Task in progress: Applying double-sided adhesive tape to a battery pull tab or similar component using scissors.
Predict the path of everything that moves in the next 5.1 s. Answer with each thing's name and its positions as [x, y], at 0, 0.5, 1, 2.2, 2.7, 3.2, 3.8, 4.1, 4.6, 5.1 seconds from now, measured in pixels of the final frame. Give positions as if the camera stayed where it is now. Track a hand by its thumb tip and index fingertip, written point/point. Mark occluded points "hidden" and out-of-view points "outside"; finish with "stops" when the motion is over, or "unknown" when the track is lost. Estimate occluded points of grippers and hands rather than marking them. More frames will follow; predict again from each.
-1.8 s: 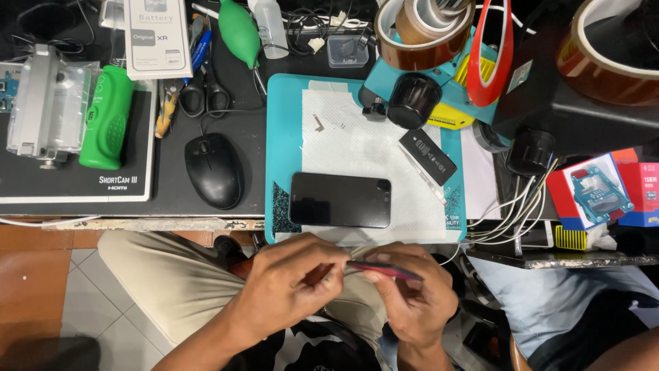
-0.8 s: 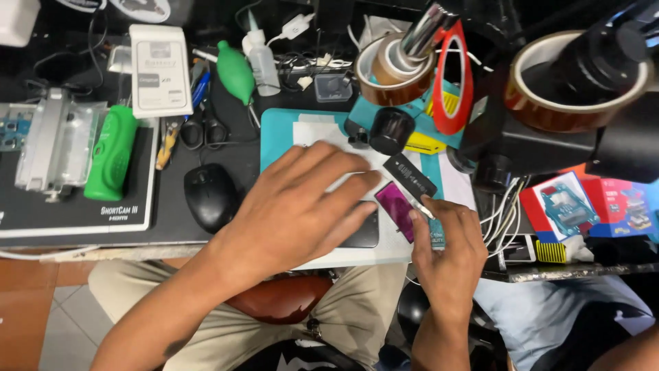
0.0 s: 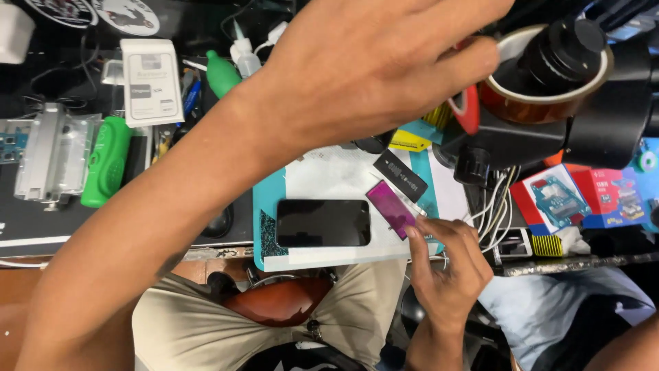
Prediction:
red adhesive tape roll: [461, 88] [315, 291] [312, 292] [309, 291] [309, 287] [305, 297] [306, 296] [306, 297] [301, 298] [292, 292]
left hand: [448, 17]/[438, 59] [324, 295]/[325, 280] [302, 302]/[298, 289] [303, 309]/[299, 296] [305, 307]/[301, 289] [295, 310]/[293, 295] [291, 310]/[288, 301] [291, 312]/[291, 303] [305, 313]/[303, 307] [301, 307]/[286, 318]
right hand: [411, 227]/[420, 226] [345, 294]/[354, 288] [337, 292]/[340, 290] [326, 297]/[329, 300] [329, 294]/[331, 295] [326, 300]/[334, 296] [334, 296]/[337, 291] [331, 301]/[335, 298] [318, 304]/[321, 301] [310, 312]/[308, 304]

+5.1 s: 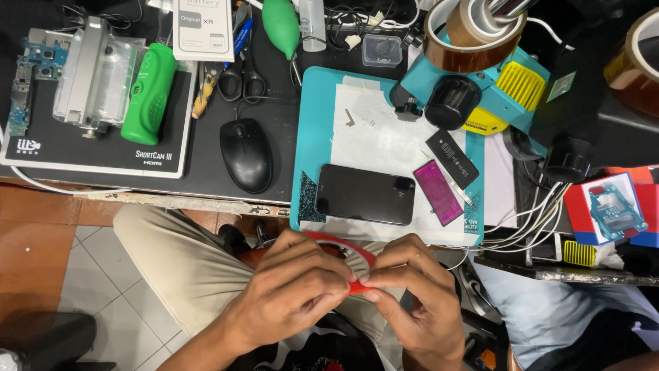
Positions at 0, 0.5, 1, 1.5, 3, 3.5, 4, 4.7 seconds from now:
red adhesive tape roll: [335, 262] [328, 260] [331, 249] [327, 249] [327, 251] [325, 253] [324, 254] [328, 261]
left hand: [354, 281]/[338, 290] [342, 297]/[339, 304] [347, 309]/[339, 314] [340, 295]/[326, 314] [340, 292]/[333, 309] [337, 295]/[332, 311] [331, 305]/[333, 315] [342, 293]/[338, 308]
right hand: [365, 288]/[360, 279] [359, 297]/[361, 293] [365, 292]/[367, 294] [352, 294]/[360, 301] [354, 293]/[358, 298] [352, 293]/[362, 302] [352, 294]/[356, 299] [350, 301]/[360, 309]

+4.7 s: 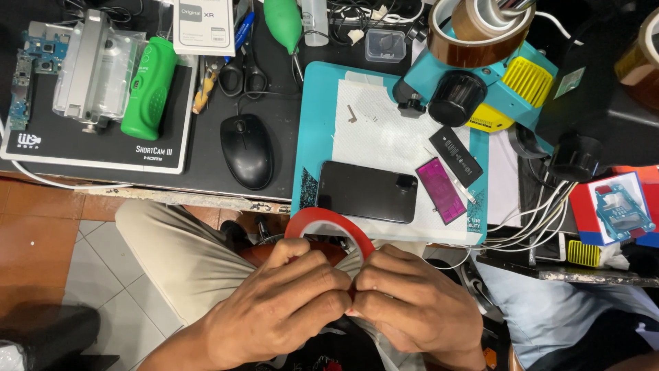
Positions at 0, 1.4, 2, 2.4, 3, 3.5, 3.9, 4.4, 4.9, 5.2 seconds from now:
red adhesive tape roll: [328, 260] [326, 250] [313, 246] [312, 246] [316, 254] [323, 286] [322, 283] [326, 279] stops
left hand: [342, 292]/[338, 307] [348, 286]/[337, 303] [326, 288]/[324, 301] [330, 283]/[321, 303] [332, 297]/[328, 310] [343, 327]/[348, 334] [345, 323]/[345, 329] [344, 317]/[339, 324] [341, 315]/[342, 317] [343, 303]/[343, 314]
right hand: [349, 300]/[360, 308] [357, 287]/[366, 300] [342, 293]/[347, 286] [351, 278]/[357, 291] [349, 292]/[357, 299] [347, 331]/[372, 336] [342, 321]/[374, 332] [338, 326]/[379, 325] [355, 317]/[362, 319] [360, 312]/[369, 319]

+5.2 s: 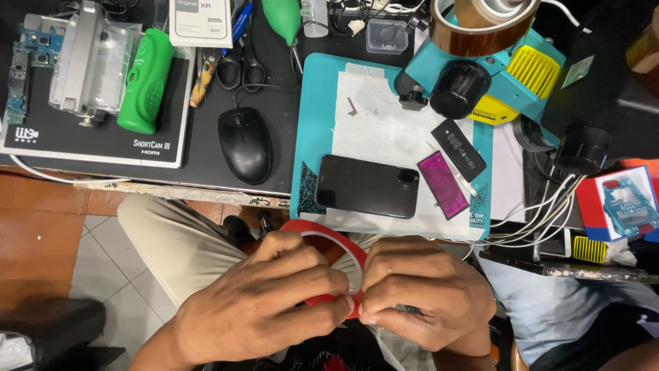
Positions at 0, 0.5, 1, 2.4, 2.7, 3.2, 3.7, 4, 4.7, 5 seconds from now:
red adhesive tape roll: [322, 269] [320, 263] [323, 265] [339, 278] [337, 276] [335, 275] [340, 279] [342, 277] [333, 266] [332, 266]
left hand: [340, 299]/[339, 310] [343, 306]/[335, 324] [351, 308]/[344, 313] [365, 328]/[337, 341] [366, 326]/[340, 336] [361, 324]/[347, 330] [371, 331]/[351, 330] [368, 329]/[355, 325] [368, 324]/[368, 315] [348, 321]/[361, 314]
right hand: [357, 308]/[366, 315] [372, 304]/[370, 304] [369, 315]/[372, 308] [396, 355]/[389, 344] [358, 329]/[393, 332] [389, 342]/[376, 335] [370, 336]/[390, 343] [367, 332]/[399, 333] [370, 308]/[380, 309] [383, 298]/[388, 312]

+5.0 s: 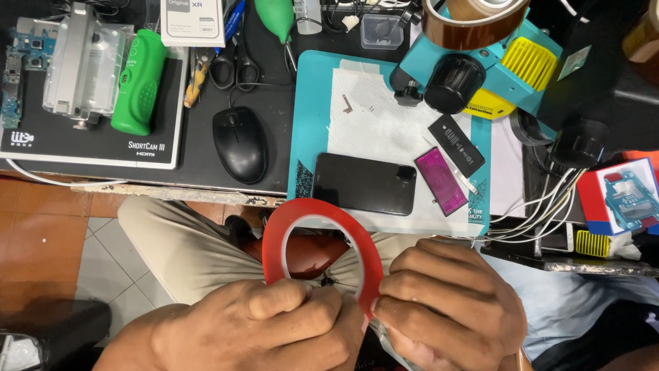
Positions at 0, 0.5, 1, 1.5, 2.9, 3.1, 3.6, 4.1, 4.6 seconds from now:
red adhesive tape roll: [322, 265] [316, 260] [306, 247] [304, 244] [307, 257] [303, 259] [305, 254] [307, 259] [308, 261]
left hand: [339, 319]/[354, 313] [340, 316]/[339, 319] [352, 300]/[342, 305] [346, 299]/[341, 304] [338, 320]/[332, 322] [333, 314]/[350, 307] [327, 307]/[353, 311] [315, 315]/[345, 326] [324, 324]/[347, 318]
right hand: [372, 297]/[379, 310] [381, 280]/[394, 314] [376, 272]/[379, 280] [372, 268]/[376, 276] [363, 272]/[390, 292] [361, 289]/[385, 292] [359, 298]/[377, 294] [362, 306]/[374, 299] [369, 289]/[373, 302]

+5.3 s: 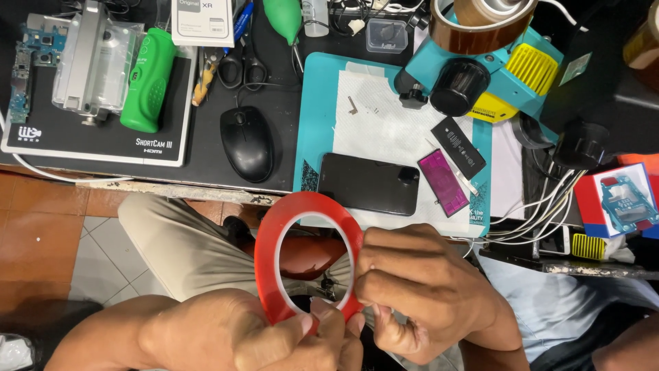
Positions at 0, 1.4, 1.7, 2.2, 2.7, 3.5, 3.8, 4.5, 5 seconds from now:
red adhesive tape roll: [311, 263] [303, 268] [286, 262] [293, 273] [298, 275] [311, 322] [325, 328] [293, 338] [254, 336]
left hand: [329, 327]/[351, 316] [329, 337]/[346, 328] [320, 324]/[319, 338] [311, 316]/[314, 335] [326, 325]/[308, 338] [306, 273]/[317, 260] [307, 285]/[311, 278] [294, 295]/[291, 286] [255, 295]/[265, 280]
right hand: [372, 299]/[381, 303] [391, 307]/[389, 312] [408, 303]/[397, 304] [411, 305]/[402, 300] [385, 322]/[404, 308] [336, 278]/[347, 273] [327, 276]/[338, 272] [295, 266]/[305, 260] [262, 190]/[271, 186]

